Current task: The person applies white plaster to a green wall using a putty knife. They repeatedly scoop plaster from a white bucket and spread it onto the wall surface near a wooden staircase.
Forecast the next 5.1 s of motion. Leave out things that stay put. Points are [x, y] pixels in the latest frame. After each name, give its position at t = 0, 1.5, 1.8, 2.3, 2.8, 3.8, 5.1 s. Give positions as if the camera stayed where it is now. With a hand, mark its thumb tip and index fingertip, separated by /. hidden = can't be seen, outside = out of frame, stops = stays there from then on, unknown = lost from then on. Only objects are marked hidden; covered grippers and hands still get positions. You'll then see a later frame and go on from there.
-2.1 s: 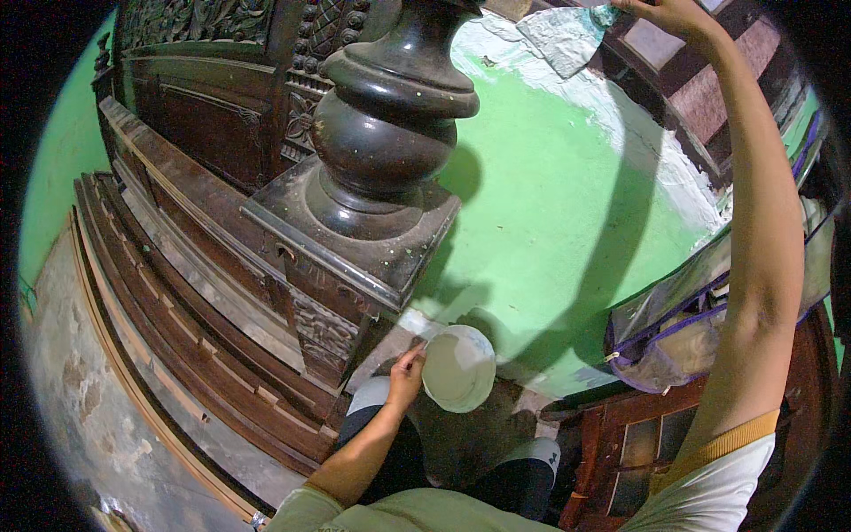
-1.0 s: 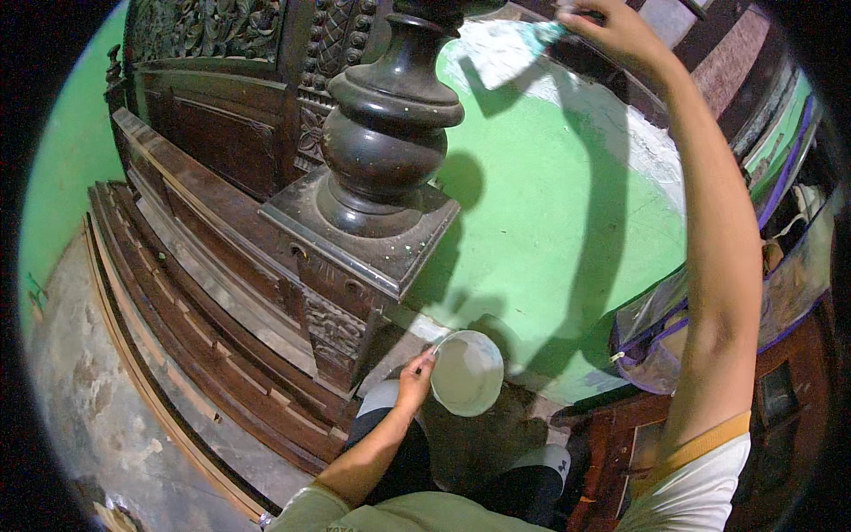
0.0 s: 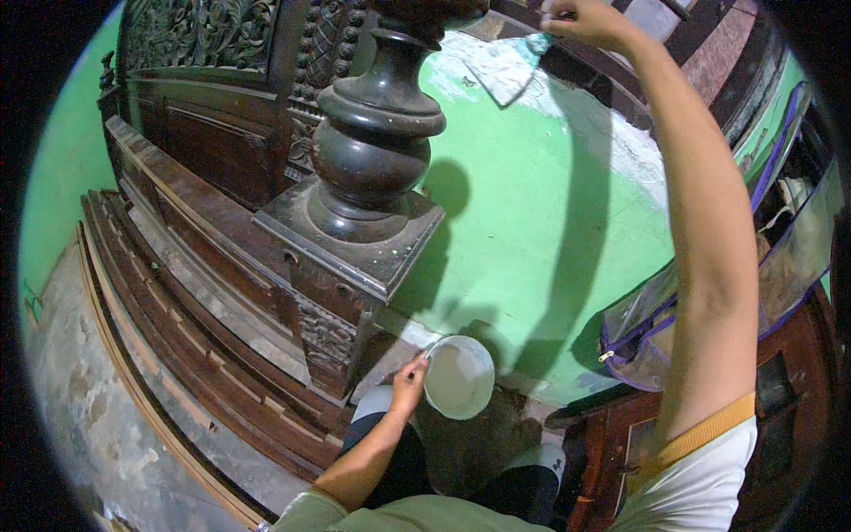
putty knife with teal handle: [524, 55] [556, 68] [641, 129] [650, 153] [639, 176] [642, 234] [648, 240]
right hand: [551, 27]/[554, 23] [589, 47]/[593, 43] [665, 111]/[671, 102] [684, 142]/[689, 134] [674, 195]/[687, 194] [622, 264]/[613, 260] [633, 257]/[623, 257]

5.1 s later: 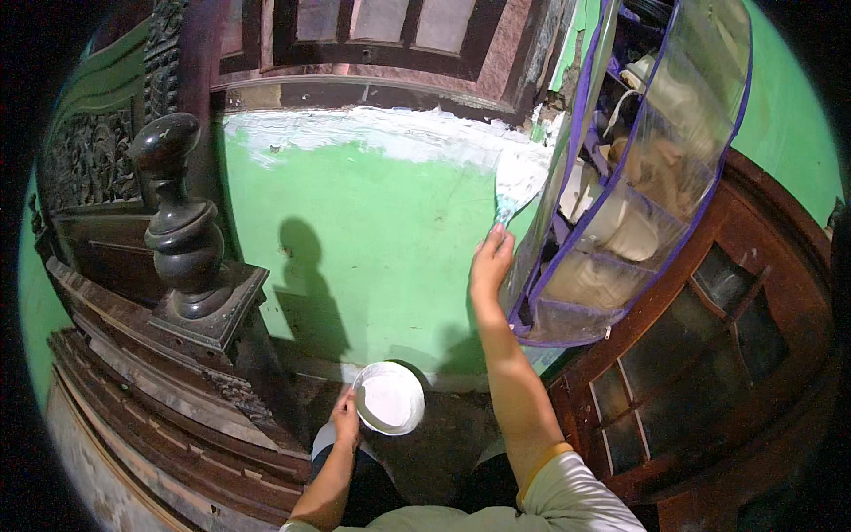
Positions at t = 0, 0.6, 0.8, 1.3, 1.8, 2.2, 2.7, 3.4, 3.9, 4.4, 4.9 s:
small white plaster bucket: [388, 398] [387, 394] [386, 395] [395, 442] [319, 398] [242, 341] [141, 423] hidden hidden hidden hidden
putty knife with teal handle: [511, 201] [499, 225] [497, 228] [436, 332] [461, 191] [506, 20] [138, 127] hidden hidden hidden hidden
left hand: [351, 392]/[353, 390] [348, 391]/[353, 387] [343, 394]/[347, 390] [332, 437]/[343, 432] [188, 402]/[231, 413] [88, 379]/[156, 379] unknown
right hand: [500, 224]/[494, 228] [487, 252]/[480, 255] [481, 257]/[474, 262] [449, 359]/[460, 361] [504, 221]/[503, 225] [629, 29]/[575, 37] outside/[272, 91] unknown

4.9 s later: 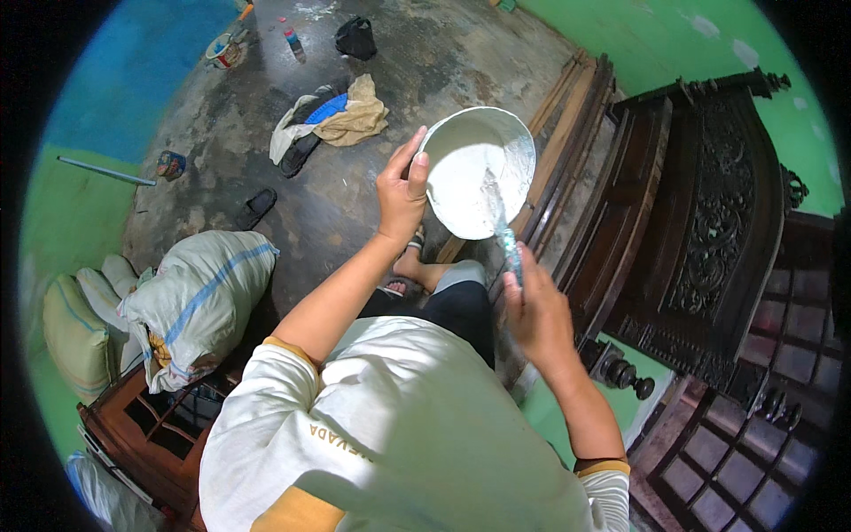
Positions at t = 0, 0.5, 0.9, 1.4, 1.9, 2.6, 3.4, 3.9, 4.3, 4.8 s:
small white plaster bucket: [476, 173] [487, 71] [489, 28] outside outside outside outside outside outside outside
putty knife with teal handle: [501, 226] [489, 104] [496, 51] outside outside outside outside outside outside outside
left hand: [429, 152]/[424, 131] [455, 62]/[441, 43] [469, 27]/[455, 9] outside outside outside outside outside outside outside
right hand: [509, 280]/[523, 245] [501, 136]/[503, 128] [510, 65]/[504, 69] outside outside outside outside outside outside outside

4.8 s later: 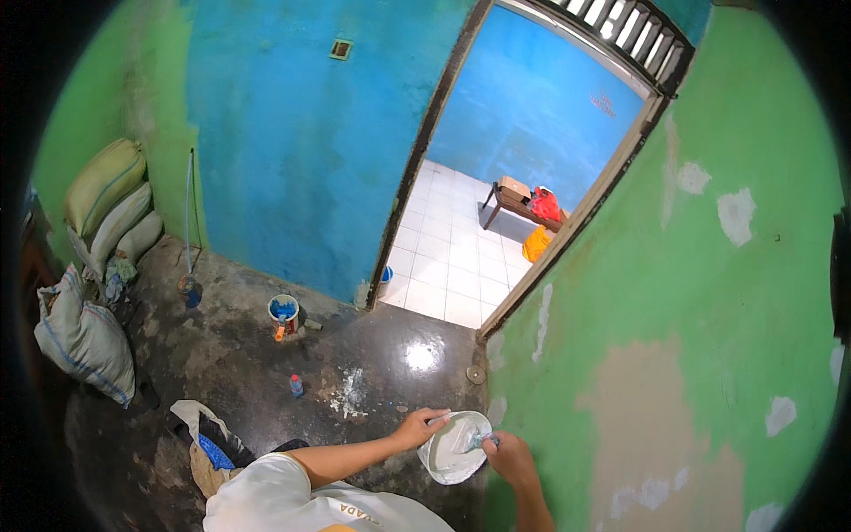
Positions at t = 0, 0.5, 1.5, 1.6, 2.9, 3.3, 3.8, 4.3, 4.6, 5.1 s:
small white plaster bucket: [455, 447] [422, 430] [258, 445] [221, 443] [147, 290] [130, 250] [101, 242] [87, 259] [87, 248] [105, 201]
putty knife with teal handle: [475, 439] [429, 418] [242, 439] [202, 446] [140, 267] [138, 218] [137, 176] [136, 177] [146, 171] [163, 146]
left hand: [447, 420]/[448, 411] [409, 405]/[411, 395] [232, 439]/[227, 429] [195, 440]/[193, 431] [129, 297]/[128, 295] [110, 258]/[116, 261] [83, 252]/[89, 255] [70, 270]/[76, 272] [71, 257]/[78, 260] [87, 204]/[93, 209]
right hand: [482, 442]/[487, 441] [435, 425]/[441, 420] [241, 438]/[248, 427] [200, 447]/[209, 438] [145, 259]/[147, 262] [152, 209]/[151, 217] [141, 178]/[139, 182] [141, 176]/[138, 182] [149, 172]/[149, 177] [164, 147]/[170, 149]

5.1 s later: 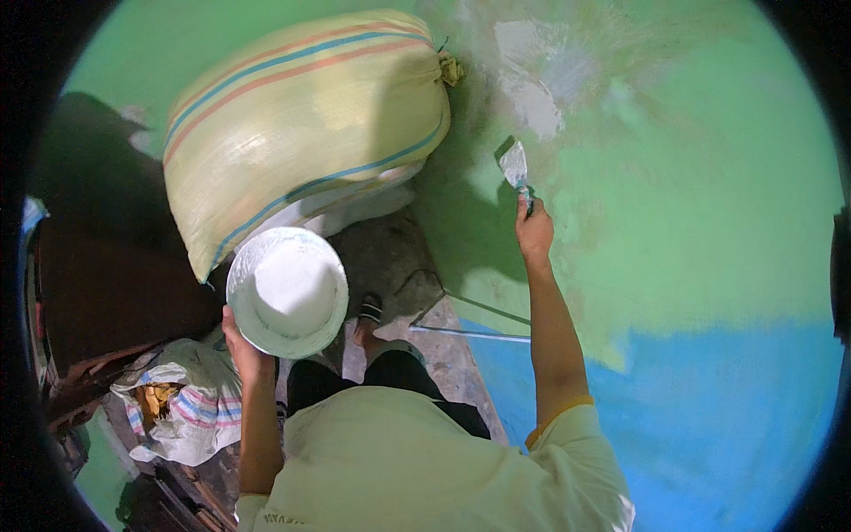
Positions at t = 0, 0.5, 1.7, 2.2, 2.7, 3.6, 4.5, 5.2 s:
small white plaster bucket: [287, 293] [350, 219] [400, 155] [379, 152] [368, 142] [388, 145] [391, 135] [374, 127]
putty knife with teal handle: [520, 180] [530, 176] [599, 191] [585, 185] [608, 208] [621, 123] [690, 69] [620, 104]
left hand: [222, 310]/[243, 295] [283, 203]/[309, 201] [343, 120]/[366, 131] [323, 118]/[351, 125] [314, 110]/[342, 117] [331, 114]/[357, 121] [331, 104]/[358, 109] [317, 101]/[342, 108]
right hand: [522, 200]/[530, 208] [527, 199]/[535, 207] [598, 205]/[599, 224] [586, 208]/[588, 223] [596, 227]/[606, 229] [622, 151]/[618, 174] [683, 121]/[694, 83] [611, 142]/[633, 108]

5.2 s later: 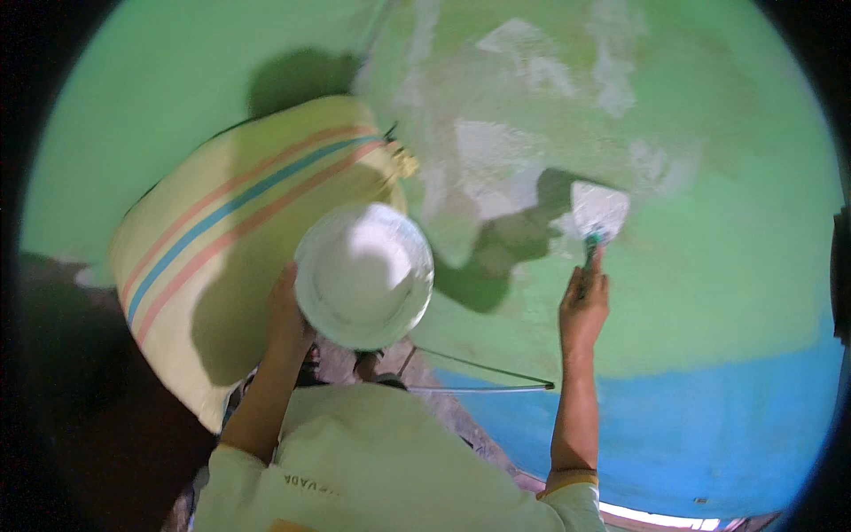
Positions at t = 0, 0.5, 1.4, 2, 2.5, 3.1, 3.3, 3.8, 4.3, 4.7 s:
small white plaster bucket: [363, 275] [381, 261] [407, 285] [399, 260] [396, 257] [386, 245] [392, 242] [377, 232] [371, 221] [370, 211]
putty knife with teal handle: [596, 231] [434, 280] [383, 260] [393, 279] [425, 231] [409, 268] [430, 233] [423, 232] [403, 252] [397, 258]
left hand: [296, 257]/[319, 252] [341, 252]/[333, 234] [364, 240]/[370, 249] [353, 209]/[369, 224] [365, 217]/[364, 219] [355, 222]/[349, 210] [356, 220]/[350, 205] [341, 224]/[332, 202] [328, 230]/[317, 196] [316, 231]/[303, 187]
right hand: [586, 267]/[609, 240] [474, 284]/[482, 280] [398, 252]/[416, 240] [417, 271]/[418, 254] [457, 259]/[451, 238] [443, 288]/[439, 266] [453, 261]/[450, 235] [442, 261]/[447, 240] [428, 288]/[432, 264] [414, 313]/[422, 287]

